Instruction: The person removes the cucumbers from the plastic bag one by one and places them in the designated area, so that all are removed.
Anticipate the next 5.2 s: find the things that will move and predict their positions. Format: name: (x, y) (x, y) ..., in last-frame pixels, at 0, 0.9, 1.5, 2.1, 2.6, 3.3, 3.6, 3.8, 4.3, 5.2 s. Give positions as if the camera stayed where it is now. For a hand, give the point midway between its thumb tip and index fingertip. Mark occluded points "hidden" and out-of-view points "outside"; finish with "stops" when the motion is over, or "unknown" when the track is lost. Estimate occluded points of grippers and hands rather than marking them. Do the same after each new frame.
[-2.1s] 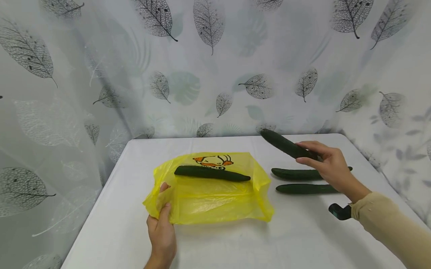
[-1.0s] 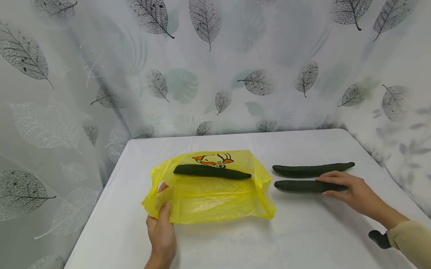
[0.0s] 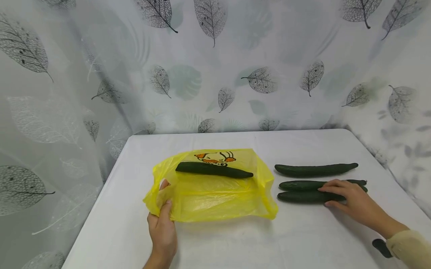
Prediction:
right hand: (325, 199) (301, 184) (239, 175) (198, 160) (189, 175) (196, 175) (201, 174) (204, 174) (209, 174) (217, 173)

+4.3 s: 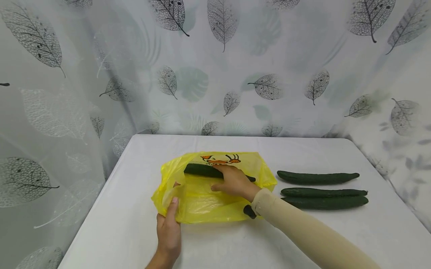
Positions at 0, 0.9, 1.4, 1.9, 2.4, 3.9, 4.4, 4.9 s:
dark green cucumber: (218, 173) (217, 176) (216, 177) (219, 179) (217, 181) (250, 154) (282, 130) (303, 124)
yellow plastic bag: (215, 191) (214, 191) (213, 191) (213, 191) (210, 189) (206, 190) stops
left hand: (176, 188) (175, 189) (174, 190) (171, 188) (165, 189) (161, 187) stops
right hand: (214, 176) (221, 176) (220, 178) (224, 178) (223, 180) (233, 166) (263, 139) (288, 136)

